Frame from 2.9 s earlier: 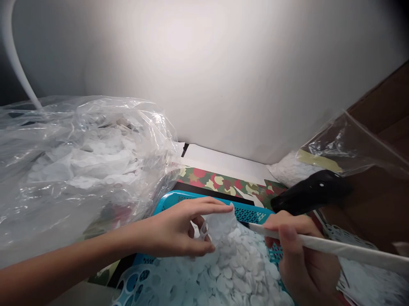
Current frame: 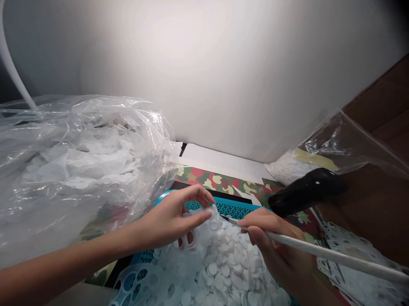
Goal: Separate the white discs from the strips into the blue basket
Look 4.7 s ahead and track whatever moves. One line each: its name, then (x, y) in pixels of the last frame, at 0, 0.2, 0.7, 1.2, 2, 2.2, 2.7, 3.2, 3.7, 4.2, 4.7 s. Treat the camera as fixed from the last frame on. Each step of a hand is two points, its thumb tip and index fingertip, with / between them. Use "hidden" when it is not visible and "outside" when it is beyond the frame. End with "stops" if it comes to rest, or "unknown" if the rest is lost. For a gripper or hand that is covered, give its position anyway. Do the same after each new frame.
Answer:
craft knife with long white handle: (316, 250) (303, 246) (312, 244) (328, 257) (320, 254) (319, 259) (290, 257) (321, 248) (285, 257) (328, 236) (316, 230)
translucent white strip with discs: (204, 229) (204, 230) (210, 228) (215, 226) (216, 242) (215, 242) (214, 248) (214, 245) (214, 249) (213, 244) (209, 242)
left hand: (214, 213)/(211, 209) (214, 213)/(213, 211) (202, 219)/(221, 211) (215, 219)/(226, 205) (220, 242)/(232, 226) (219, 241)/(233, 227) (220, 244)/(240, 231) (219, 243)/(238, 229) (220, 245)/(240, 233) (219, 244)/(231, 232) (208, 241)/(224, 231)
right hand: (249, 231)/(241, 231) (244, 231)/(237, 231) (251, 229)/(242, 230) (292, 240)/(278, 242) (250, 238)/(245, 242) (250, 242)/(244, 248) (234, 243)/(230, 248) (254, 237)/(250, 247) (230, 245)/(235, 257) (270, 226)/(259, 236) (261, 218)/(251, 222)

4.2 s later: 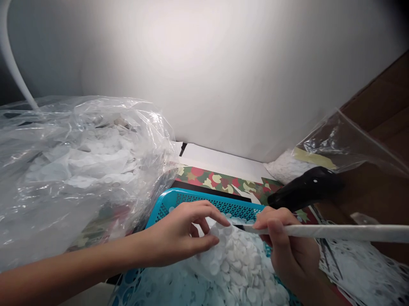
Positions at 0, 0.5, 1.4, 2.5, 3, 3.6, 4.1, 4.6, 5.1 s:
craft knife with long white handle: (323, 231) (312, 226) (260, 248) (290, 261) (290, 259) (293, 257) (275, 260) (285, 263) (302, 238)
translucent white strip with discs: (213, 241) (208, 238) (216, 234) (206, 231) (206, 232) (207, 229) (207, 230) (208, 235) (204, 233)
left hand: (218, 241)/(230, 229) (208, 238)/(223, 228) (226, 226)/(219, 232) (218, 213)/(209, 213) (219, 212)/(209, 215) (216, 207)/(219, 209) (216, 212)/(220, 212) (216, 217)/(218, 214) (216, 209)/(212, 197)
right hand: (268, 222)/(257, 233) (259, 215)/(249, 219) (238, 232)/(239, 230) (236, 240)/(235, 229) (238, 236)/(236, 222) (242, 227)/(232, 219) (244, 234)/(228, 222) (239, 234)/(224, 222) (239, 224)/(233, 222)

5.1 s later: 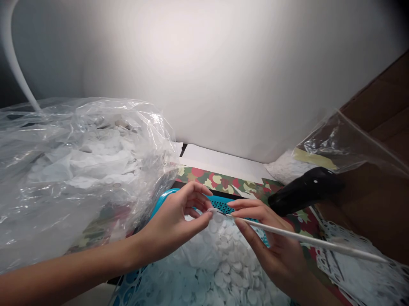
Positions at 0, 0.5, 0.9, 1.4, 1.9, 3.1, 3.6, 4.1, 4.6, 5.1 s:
craft knife with long white handle: (302, 238) (291, 221) (294, 231) (309, 261) (295, 233) (314, 263) (318, 235) (319, 240) (319, 238) (283, 208)
translucent white strip with discs: (204, 233) (206, 233) (205, 234) (208, 243) (208, 241) (211, 228) (210, 219) stops
left hand: (216, 209)/(212, 197) (216, 212)/(213, 202) (214, 216)/(211, 209) (211, 229)/(214, 228) (213, 225)/(213, 227) (224, 223)/(218, 220) (218, 210)/(215, 218) (217, 213)/(211, 218) stops
right hand: (239, 225)/(233, 222) (241, 219)/(226, 214) (237, 224)/(222, 219) (236, 236)/(216, 232) (234, 229)/(219, 222) (246, 232)/(231, 218) (249, 222)/(239, 217) (248, 222)/(237, 215) (248, 225)/(237, 218) (247, 208)/(232, 212)

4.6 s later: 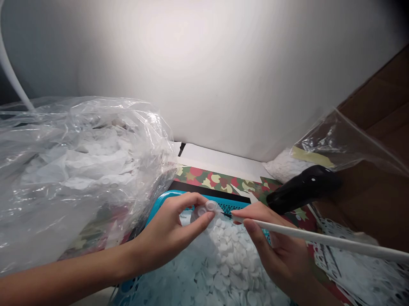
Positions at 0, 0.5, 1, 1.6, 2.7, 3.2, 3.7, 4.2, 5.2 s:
craft knife with long white handle: (316, 237) (281, 207) (276, 204) (317, 263) (310, 223) (286, 264) (280, 265) (289, 266) (289, 267)
translucent white strip with discs: (207, 218) (205, 218) (206, 218) (205, 223) (212, 230) (213, 223) (215, 229) (219, 230) (209, 216)
left hand: (213, 213)/(211, 217) (212, 212)/(211, 217) (212, 212)/(212, 218) (216, 223)/(212, 227) (219, 235)/(220, 239) (217, 224)/(215, 229) (224, 233)/(220, 237) (221, 231)/(218, 234) (216, 220)/(224, 207)
right hand: (246, 224)/(235, 218) (245, 208)/(230, 211) (247, 205)/(228, 211) (238, 235)/(221, 228) (248, 216)/(234, 212) (234, 233)/(227, 238) (237, 237)/(232, 246) (237, 238)/(235, 246) (237, 254)/(232, 236)

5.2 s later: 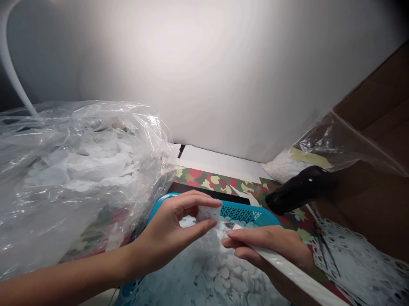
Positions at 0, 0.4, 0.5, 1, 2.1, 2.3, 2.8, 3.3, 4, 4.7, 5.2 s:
craft knife with long white handle: (284, 265) (285, 266) (286, 266) (275, 270) (293, 245) (267, 258) (290, 245) (276, 256) (318, 252) (281, 248) (284, 248)
translucent white strip with discs: (208, 217) (211, 223) (211, 224) (216, 230) (210, 211) (208, 222) (217, 220) (211, 232) (207, 224) (221, 233) (224, 222)
left hand: (215, 220)/(222, 207) (215, 228)/(229, 214) (215, 228)/(229, 215) (219, 236)/(235, 222) (216, 222)/(219, 181) (214, 215)/(224, 198) (214, 210)/(214, 209) (216, 214)/(217, 222) (218, 220)/(220, 210) (217, 225)/(226, 227) (219, 225)/(228, 228)
right hand: (235, 254)/(230, 236) (233, 248)/(226, 231) (233, 248)/(226, 231) (232, 252)/(223, 241) (240, 219)/(233, 213) (221, 248)/(229, 228) (240, 206)/(245, 205) (228, 226)/(234, 219) (243, 230)/(229, 224) (239, 208)/(237, 212) (243, 212)/(257, 211)

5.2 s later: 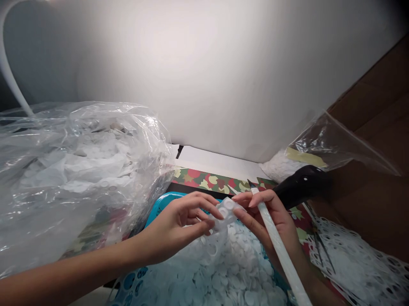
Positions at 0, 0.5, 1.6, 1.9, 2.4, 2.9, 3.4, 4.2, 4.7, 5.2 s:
craft knife with long white handle: (279, 245) (320, 225) (293, 222) (300, 248) (299, 258) (315, 247) (310, 262) (308, 268) (265, 266) (316, 239)
translucent white strip with discs: (220, 221) (212, 217) (212, 213) (213, 216) (213, 217) (215, 223) (214, 218) (214, 222) (214, 219) (214, 214)
left hand: (215, 224)/(224, 227) (214, 213)/(220, 210) (211, 219)/(222, 208) (213, 225)/(224, 214) (212, 227)/(225, 215) (214, 230)/(227, 216) (216, 229)/(226, 217) (218, 240)/(233, 225) (216, 234)/(227, 218) (211, 223)/(220, 209)
right hand: (239, 210)/(252, 210) (260, 209)/(243, 199) (233, 226)/(224, 222) (229, 235)/(217, 230) (228, 232)/(216, 229) (237, 231)/(228, 227) (229, 236)/(217, 232) (228, 240)/(214, 235) (234, 233)/(220, 229) (243, 221)/(232, 219)

